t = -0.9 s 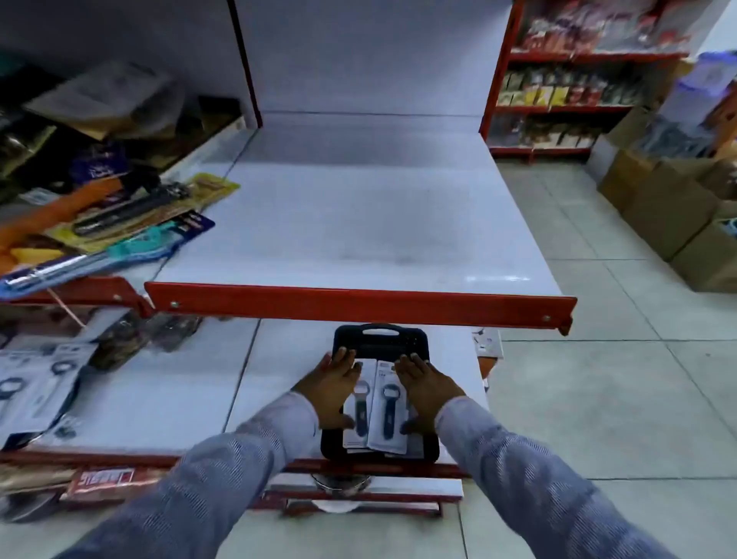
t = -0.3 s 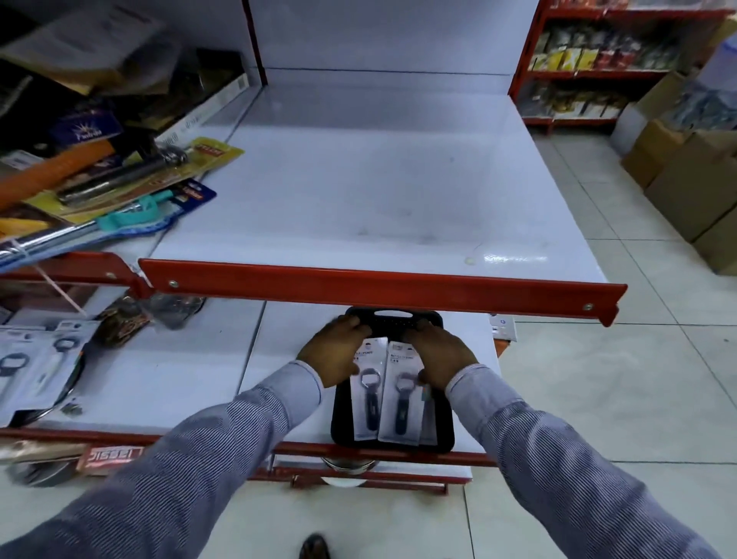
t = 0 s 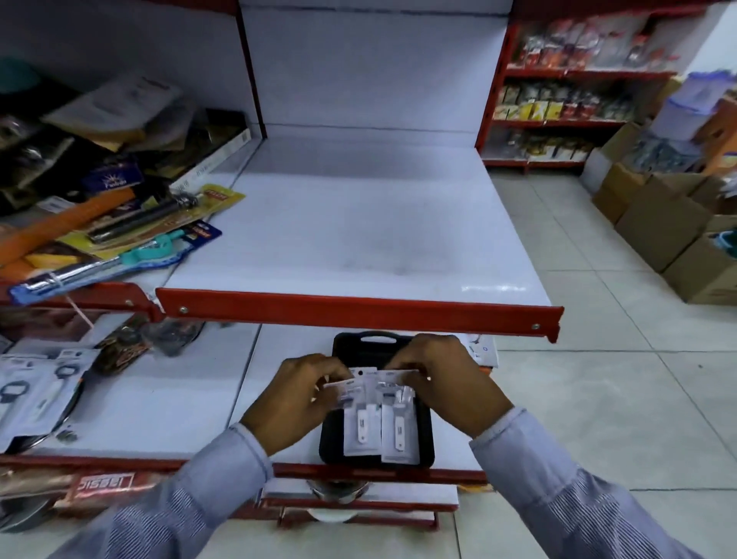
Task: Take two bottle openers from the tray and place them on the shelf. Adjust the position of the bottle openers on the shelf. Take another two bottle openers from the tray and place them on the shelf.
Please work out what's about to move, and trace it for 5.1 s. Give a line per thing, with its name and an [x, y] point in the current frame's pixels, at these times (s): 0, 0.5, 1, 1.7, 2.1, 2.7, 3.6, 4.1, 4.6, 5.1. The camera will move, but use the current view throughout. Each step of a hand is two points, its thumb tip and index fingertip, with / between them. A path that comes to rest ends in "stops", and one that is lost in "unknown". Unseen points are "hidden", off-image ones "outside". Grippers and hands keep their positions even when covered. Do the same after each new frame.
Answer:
packaged dark-handled bottle opener: [351, 398] [320, 227] [340, 257] [337, 264] stops
packaged dark-handled bottle opener: [394, 395] [420, 223] [400, 259] stops
packaged white-handled bottle opener: [363, 424] [363, 424] [363, 424] [363, 424] [363, 424] [363, 424] [366, 390] [396, 275] [446, 256] [447, 262]
packaged white-handled bottle opener: [400, 431] [400, 431] [400, 431] [400, 431] [400, 431] [400, 431] [408, 347] [563, 214] [544, 247] [604, 252]
left hand: [335, 390]/[353, 384] [306, 162]/[302, 134] [338, 227]/[329, 201] [338, 287]/[346, 236] [364, 276]/[348, 198] [368, 434]/[367, 371] [358, 403]/[367, 397] [373, 231]/[356, 200] [441, 211]/[433, 199] [436, 283]/[447, 237]
right hand: [401, 374]/[385, 371] [439, 148]/[423, 130] [398, 217]/[405, 203] [390, 284]/[386, 233] [398, 267]/[417, 195] [400, 419]/[400, 366] [406, 388]/[396, 381] [493, 204]/[498, 182] [488, 215]/[488, 211] [494, 278]/[479, 235]

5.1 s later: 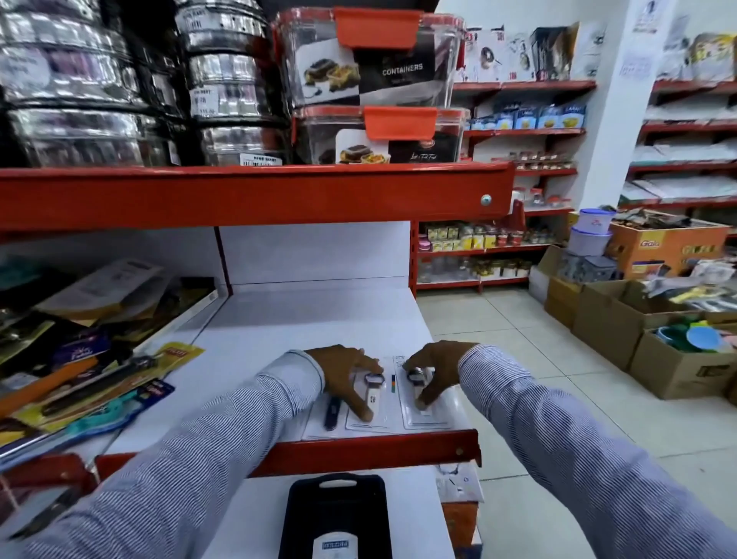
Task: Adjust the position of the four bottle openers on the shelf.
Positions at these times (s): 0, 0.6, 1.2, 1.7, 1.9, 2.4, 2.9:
left hand: [369, 415]/[380, 368] [379, 430]/[384, 377] [347, 415]/[356, 362] [324, 438]/[334, 379] [328, 439]/[340, 378] [314, 426]/[325, 363] [272, 441]/[292, 380]
right hand: [420, 404]/[407, 364] [418, 418]/[405, 378] [421, 423]/[392, 374] [421, 424]/[387, 384] stops

